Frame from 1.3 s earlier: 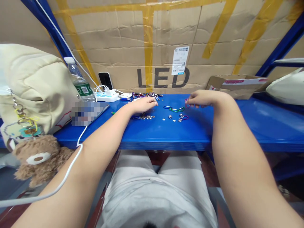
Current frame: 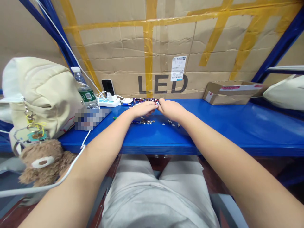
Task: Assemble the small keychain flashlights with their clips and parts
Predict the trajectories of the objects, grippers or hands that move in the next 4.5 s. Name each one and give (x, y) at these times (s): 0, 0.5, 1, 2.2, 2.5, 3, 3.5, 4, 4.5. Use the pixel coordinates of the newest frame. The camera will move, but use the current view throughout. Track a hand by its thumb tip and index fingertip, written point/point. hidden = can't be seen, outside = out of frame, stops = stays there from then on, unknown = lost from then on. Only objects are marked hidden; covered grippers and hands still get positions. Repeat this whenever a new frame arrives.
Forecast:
red flashlight body: (156, 103) (156, 101) (141, 102) hidden hidden hidden hidden hidden hidden
purple flashlight body: hidden hidden hidden (145, 99) (151, 102) (147, 102) (152, 107) stops
red cap with keychain clip: (159, 103) (159, 101) (146, 99) hidden hidden hidden hidden hidden hidden
left hand: (158, 106)/(153, 110) (158, 102)/(156, 102) (145, 99)/(146, 99) (145, 98)/(144, 98) (154, 105)/(155, 102) (152, 104)/(147, 107) (154, 112)/(154, 112) (151, 109)/(149, 110) (151, 110)/(149, 112)
right hand: (157, 105)/(160, 105) (158, 104)/(161, 104) (163, 100)/(164, 103) (163, 104)/(162, 105) (157, 104)/(158, 108) (156, 121)/(153, 123) (157, 106)/(156, 105) (151, 120)/(151, 118) (154, 114)/(153, 115)

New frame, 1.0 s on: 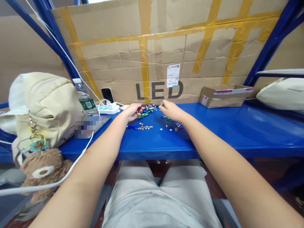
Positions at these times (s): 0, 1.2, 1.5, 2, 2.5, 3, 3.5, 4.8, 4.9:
purple flashlight body: hidden (142, 106) (149, 108) (144, 109) (150, 113) (147, 112) stops
left hand: (143, 105)/(144, 105) (143, 105)/(142, 104) (151, 111)/(152, 108) (149, 111)/(145, 113) (152, 118)/(152, 118) (149, 115)/(148, 116) stops
right hand: (160, 106)/(161, 109) (160, 110)/(160, 111) (154, 110)/(155, 114) (154, 127)/(152, 128) (154, 112)/(153, 111) (149, 126)/(149, 123) (152, 120)/(151, 121) (151, 125)/(151, 125) (150, 128)/(150, 127)

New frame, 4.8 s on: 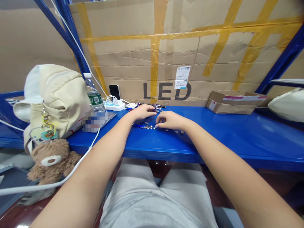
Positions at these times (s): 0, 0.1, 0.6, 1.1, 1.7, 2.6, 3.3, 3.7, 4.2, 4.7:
right hand: (157, 125)/(157, 125) (155, 128)/(155, 127) (156, 128)/(154, 129) (158, 118)/(159, 119) (157, 127)/(156, 127) (160, 111)/(162, 110) (152, 126)/(150, 126) (155, 127)/(155, 128) (159, 111)/(160, 111) (164, 114)/(164, 114)

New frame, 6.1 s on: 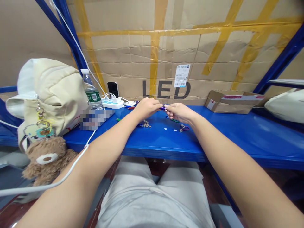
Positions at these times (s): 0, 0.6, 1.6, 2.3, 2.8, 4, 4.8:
purple flashlight body: (162, 108) (165, 106) (159, 105) (160, 111) (160, 110) (158, 103) (161, 105)
purple cap with keychain clip: (185, 129) (185, 129) (185, 129) (185, 129) (175, 113) (163, 107) (166, 102)
right hand: (162, 105)/(167, 111) (169, 94)/(170, 111) (171, 114)/(175, 116) (187, 128)/(187, 126) (176, 116)/(177, 116) (160, 110)/(162, 108) (165, 105)/(167, 107)

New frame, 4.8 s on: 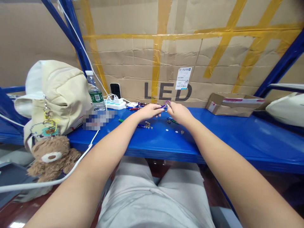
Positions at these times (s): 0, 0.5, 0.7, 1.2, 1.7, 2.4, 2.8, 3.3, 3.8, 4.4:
purple flashlight body: (162, 107) (163, 107) (160, 107) (148, 101) hidden hidden hidden hidden hidden hidden
blue flashlight body: (142, 126) (142, 126) (142, 126) (142, 126) (142, 126) (149, 112) (152, 106) (151, 109) (152, 109) (153, 110)
left hand: (165, 109)/(165, 114) (165, 107)/(165, 112) (164, 105)/(164, 109) (149, 96)/(152, 98) (134, 117)/(137, 116) (153, 114)/(151, 114) (153, 109)/(153, 107) (153, 112)/(153, 110) (154, 114)/(153, 112) (156, 114)/(155, 113)
right hand: (167, 106)/(169, 109) (166, 107)/(168, 108) (166, 107)/(165, 110) (168, 112)/(168, 114) (171, 120)/(168, 119) (170, 121)/(167, 122) (161, 116)/(158, 114) (162, 116)/(158, 117) (164, 116)/(159, 117) (160, 118)/(158, 116)

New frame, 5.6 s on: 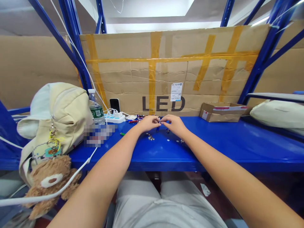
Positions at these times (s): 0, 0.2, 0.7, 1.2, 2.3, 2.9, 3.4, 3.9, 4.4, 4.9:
right hand: (163, 122)/(160, 123) (164, 122)/(162, 120) (153, 139)/(151, 139) (159, 134)/(154, 134) (163, 138)/(163, 139) (164, 139)/(164, 139) (168, 140)/(165, 138) (165, 123)/(164, 121) (160, 128)/(158, 126) (152, 139)/(150, 140)

